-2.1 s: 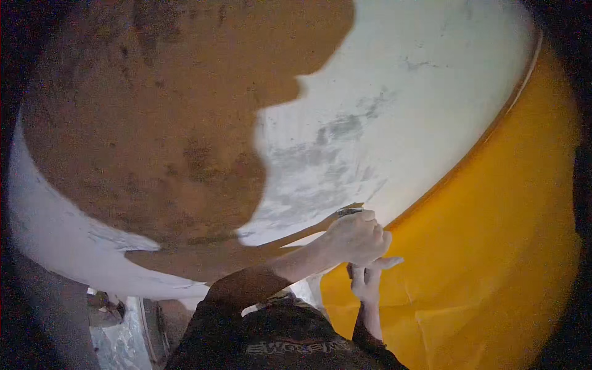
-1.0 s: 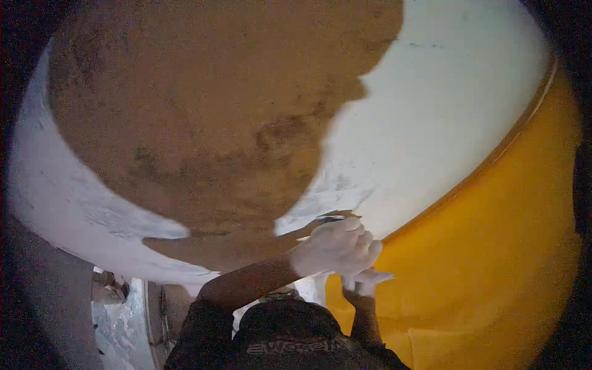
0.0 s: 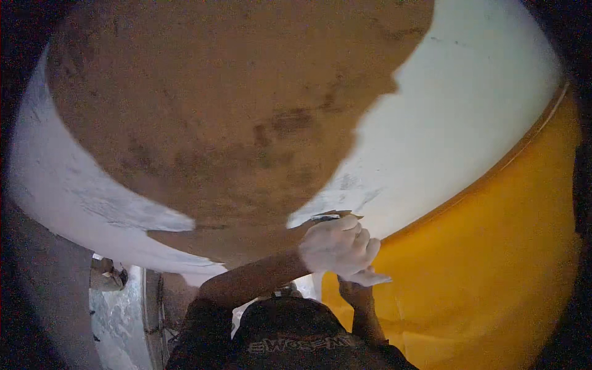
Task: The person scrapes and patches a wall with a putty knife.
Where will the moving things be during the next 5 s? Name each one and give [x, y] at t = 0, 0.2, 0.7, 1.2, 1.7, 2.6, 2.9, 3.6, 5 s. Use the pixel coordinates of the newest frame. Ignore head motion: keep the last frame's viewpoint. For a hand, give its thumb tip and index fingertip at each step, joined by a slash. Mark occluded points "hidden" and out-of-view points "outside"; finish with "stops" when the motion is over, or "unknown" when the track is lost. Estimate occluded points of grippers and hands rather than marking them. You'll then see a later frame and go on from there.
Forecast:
metal putty knife: [335, 241] [363, 239] [364, 234] [357, 234] [347, 237] [366, 228] [369, 234] [353, 240] [368, 235]
small dark sandpaper piece: [326, 218] [361, 215] [365, 211] [364, 210] [352, 211] [372, 201] [375, 209] [357, 216] [372, 207]
left hand: [384, 279]/[352, 250] [395, 279]/[373, 251] [397, 276]/[374, 247] [385, 285]/[362, 253] [375, 283]/[355, 250] [394, 273]/[382, 243] [406, 283]/[376, 252] [390, 287]/[364, 256] [398, 266]/[376, 247]
right hand: [341, 276]/[342, 265] [352, 271]/[353, 266] [347, 273]/[351, 265] [338, 270]/[343, 270] [327, 269]/[330, 268] [341, 251]/[339, 252] [358, 269]/[355, 273] [340, 267]/[338, 273] [359, 270]/[359, 270]

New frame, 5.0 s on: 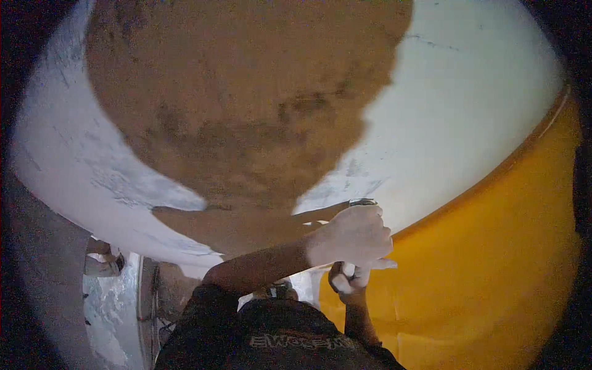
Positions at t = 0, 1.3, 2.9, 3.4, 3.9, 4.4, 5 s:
metal putty knife: [356, 231] [355, 232] [359, 223] [347, 232] [360, 228] [364, 230] [368, 224]
small dark sandpaper piece: [361, 204] [360, 207] [364, 195] [348, 209] [365, 203] [368, 203] [373, 198]
left hand: [383, 264]/[363, 243] [385, 276]/[363, 239] [379, 281]/[360, 242] [375, 277]/[353, 241] [380, 276]/[362, 240] [391, 276]/[372, 240] [394, 270]/[373, 237]
right hand: [345, 266]/[346, 265] [332, 263]/[335, 260] [334, 262]/[335, 263] [330, 259]/[332, 255] [335, 257]/[337, 250] [345, 258]/[350, 252] [343, 255]/[346, 255]

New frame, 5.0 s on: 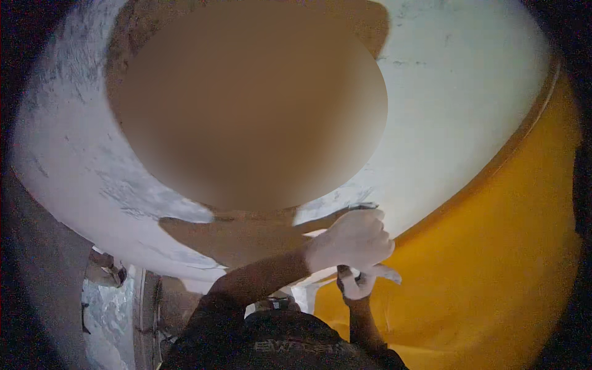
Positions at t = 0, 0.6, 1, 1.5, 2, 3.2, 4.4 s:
left hand: [387, 279]/[365, 247] [384, 264]/[362, 242] [385, 263]/[363, 241] [390, 266]/[366, 244] [387, 273]/[363, 251] [387, 278]/[366, 254] [383, 271]/[360, 249]
right hand: [338, 266]/[340, 266] [394, 271]/[390, 280] [383, 269]/[378, 281] [371, 273]/[369, 275] [354, 269]/[344, 275] [336, 275]/[342, 267] [332, 268]/[343, 256]

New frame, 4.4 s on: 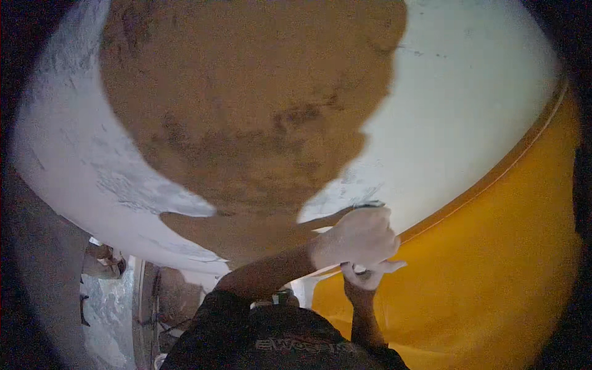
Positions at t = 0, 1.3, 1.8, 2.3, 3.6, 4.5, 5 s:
metal putty knife: [364, 233] [346, 239] [357, 226] [352, 234] [330, 241] stops
small dark sandpaper piece: [368, 206] [350, 214] [363, 195] [352, 204] [304, 236] [292, 238] [323, 230]
left hand: [392, 268]/[368, 244] [383, 273]/[357, 247] [386, 269]/[363, 241] [387, 274]/[360, 246] [316, 247]/[309, 234] [310, 241]/[310, 229] [338, 229]/[336, 240]
right hand: [337, 262]/[349, 250] [323, 262]/[329, 266] [332, 261]/[336, 257] [337, 269]/[341, 260] [337, 273]/[332, 263] [338, 270]/[338, 260] [343, 272]/[340, 260]

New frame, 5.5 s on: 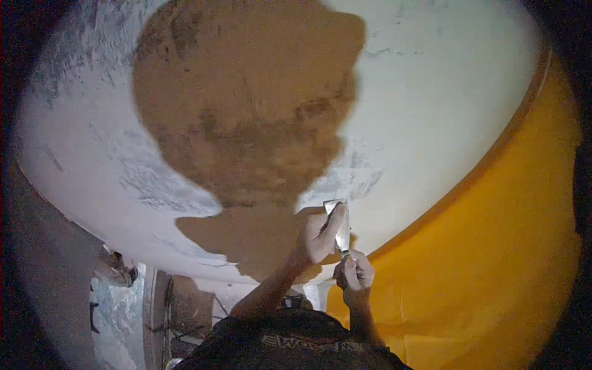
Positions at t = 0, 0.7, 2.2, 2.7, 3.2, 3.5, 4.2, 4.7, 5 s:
small dark sandpaper piece: [332, 216] [333, 218] [336, 211] [337, 211] [337, 210] [338, 210] [338, 204] [335, 212] [334, 211]
left hand: [341, 208]/[344, 232] [338, 213]/[338, 234] [341, 210]/[344, 227] [342, 210]/[344, 223] stops
right hand: [348, 259]/[341, 253] [351, 259]/[352, 265] [353, 256]/[356, 257] stops

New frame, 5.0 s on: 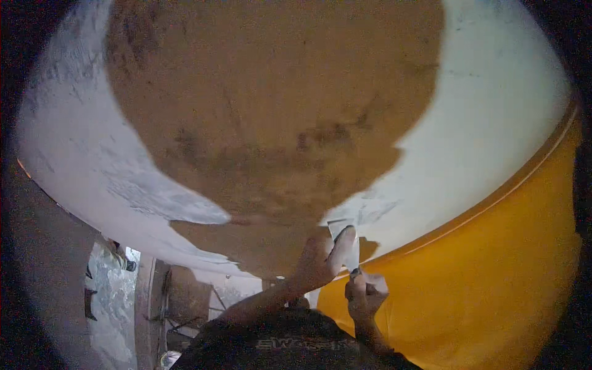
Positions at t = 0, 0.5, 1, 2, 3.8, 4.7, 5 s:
small dark sandpaper piece: [343, 232] [340, 234] [342, 231] [340, 230] [341, 247] [342, 235] [334, 247]
left hand: [351, 231]/[350, 242] [349, 233]/[350, 241] [347, 232]/[349, 244] [346, 231]/[348, 240] [344, 247]/[339, 255] [349, 237]/[341, 255] [347, 242]/[341, 259]
right hand: [358, 275]/[357, 281] [357, 278]/[354, 286] [358, 274]/[356, 282] [358, 275]/[355, 282] [356, 288]/[355, 291] [350, 277]/[346, 282] [346, 279]/[344, 278]

